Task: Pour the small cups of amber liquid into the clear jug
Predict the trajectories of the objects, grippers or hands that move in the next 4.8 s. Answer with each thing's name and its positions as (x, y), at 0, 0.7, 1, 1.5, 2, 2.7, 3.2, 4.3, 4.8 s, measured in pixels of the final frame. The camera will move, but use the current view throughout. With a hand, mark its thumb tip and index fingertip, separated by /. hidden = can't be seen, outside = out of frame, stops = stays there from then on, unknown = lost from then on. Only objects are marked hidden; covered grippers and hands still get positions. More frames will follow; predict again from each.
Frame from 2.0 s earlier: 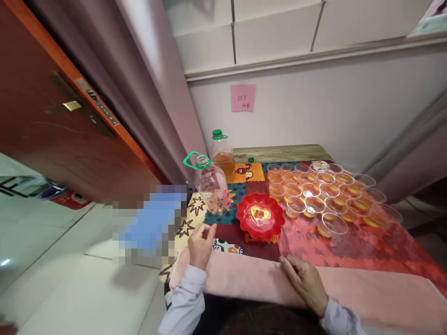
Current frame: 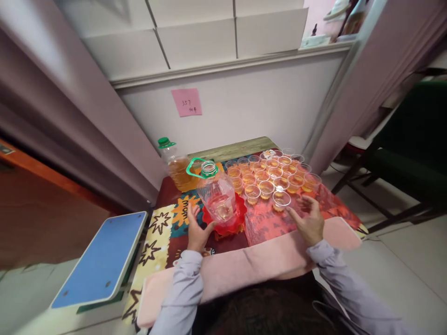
small clear plastic cup: (281, 201) (283, 198) (271, 189) (265, 184) (268, 194) (262, 224) stops
small clear plastic cup: (311, 183) (311, 183) (311, 183) (311, 183) (311, 183) (311, 183) (318, 184) (266, 186) (265, 185)
left hand: (215, 221)/(189, 204) (191, 224)/(185, 217) (192, 224)/(186, 218) (191, 224)/(186, 218) (193, 225)/(187, 218) (197, 225)/(188, 217) (197, 226)/(189, 218) stops
right hand: (287, 208)/(300, 198) (274, 202)/(281, 194) (268, 191)/(268, 178) (267, 187)/(258, 177) (261, 201)/(267, 187) (310, 187)/(328, 179) (310, 182)/(322, 181) (265, 190)/(260, 178) (263, 188)/(255, 179)

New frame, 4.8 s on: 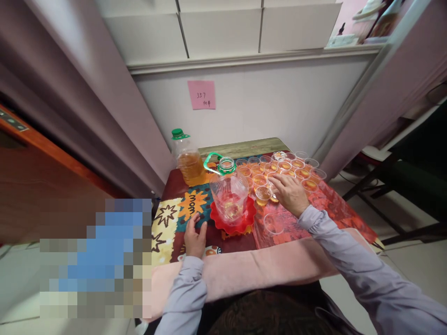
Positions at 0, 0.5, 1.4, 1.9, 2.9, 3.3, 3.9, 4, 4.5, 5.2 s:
small clear plastic cup: (277, 186) (284, 196) (272, 224) (272, 224) (272, 224) (272, 224) hidden hidden hidden hidden
small clear plastic cup: (310, 185) (310, 185) (310, 185) (314, 186) (307, 179) (300, 187) (278, 221) (276, 221) (274, 225) (274, 225)
right hand: (276, 189)/(268, 179) (276, 205)/(286, 183) (302, 192)/(314, 186) (304, 187)/(313, 180) (306, 186)/(298, 175) (295, 193)/(299, 179) (275, 233)/(281, 205) (276, 231)/(279, 207) (290, 211)/(296, 194) (293, 192)/(301, 185)

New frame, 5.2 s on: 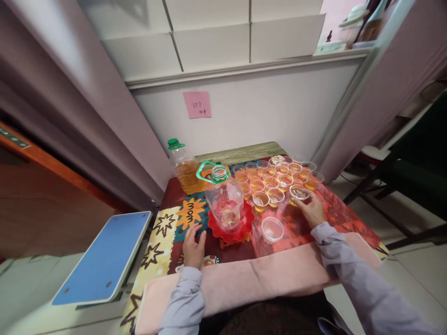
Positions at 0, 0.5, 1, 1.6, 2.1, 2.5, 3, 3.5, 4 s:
small clear plastic cup: (299, 195) (266, 166) (234, 161) (236, 159) (237, 158) (235, 158) (234, 157) (231, 160) (224, 158)
right hand: (291, 197)/(299, 190) (260, 171)/(260, 158) (225, 173)/(226, 158) (228, 171)/(227, 154) (232, 169)/(225, 152) (234, 165)/(224, 151) (234, 164)/(222, 147) (233, 164)/(215, 150) (228, 163)/(208, 150)

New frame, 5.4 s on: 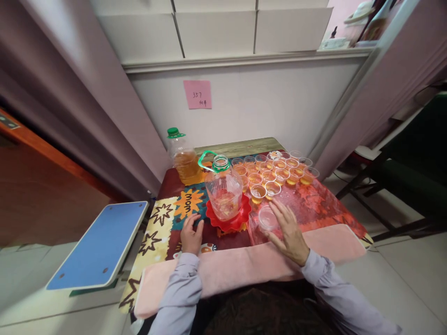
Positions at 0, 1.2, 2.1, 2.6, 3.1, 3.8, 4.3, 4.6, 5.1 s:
small clear plastic cup: (309, 176) (315, 177) (285, 180) (282, 178) (277, 206) (267, 220) stops
small clear plastic cup: (272, 191) (272, 191) (272, 191) (272, 191) (272, 191) (272, 191) (273, 190) (279, 190) (267, 161)
right hand: (265, 230)/(270, 205) (306, 176)/(316, 173) (285, 187)/(279, 174) (282, 184)/(273, 175) (271, 217)/(276, 194) (281, 217)/(281, 194) (267, 194)/(273, 187) (272, 193)/(278, 185) (262, 166)/(264, 153)

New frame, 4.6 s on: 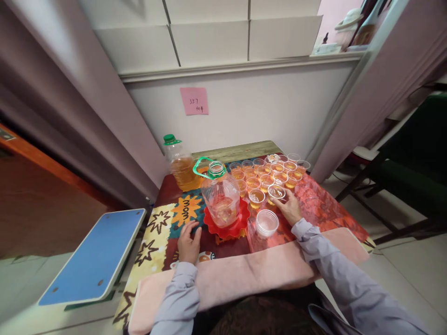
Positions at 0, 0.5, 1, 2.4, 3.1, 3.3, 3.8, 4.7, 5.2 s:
small clear plastic cup: (277, 195) (262, 166) (233, 157) (232, 154) (230, 155) (229, 154) (223, 157) (277, 210) (266, 222)
right hand: (270, 197)/(276, 189) (257, 172)/(259, 159) (225, 167)/(227, 150) (228, 163)/(222, 146) (228, 162)/(218, 145) (228, 163)/(216, 144) (227, 162)/(207, 148) (270, 220)/(274, 195) (269, 226)/(268, 208)

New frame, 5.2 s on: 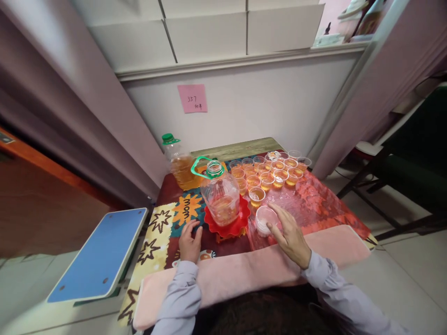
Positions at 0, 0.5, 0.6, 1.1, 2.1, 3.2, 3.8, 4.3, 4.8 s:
small clear plastic cup: (256, 196) (256, 196) (256, 196) (258, 197) (232, 155) (225, 156) (227, 154) stops
right hand: (269, 225)/(268, 206) (260, 202)/(265, 189) (254, 203)/(260, 190) (253, 202)/(257, 190) (226, 164)/(228, 147) (220, 168)/(221, 150) (224, 165)/(220, 146) (223, 164)/(218, 145) (222, 163)/(215, 144)

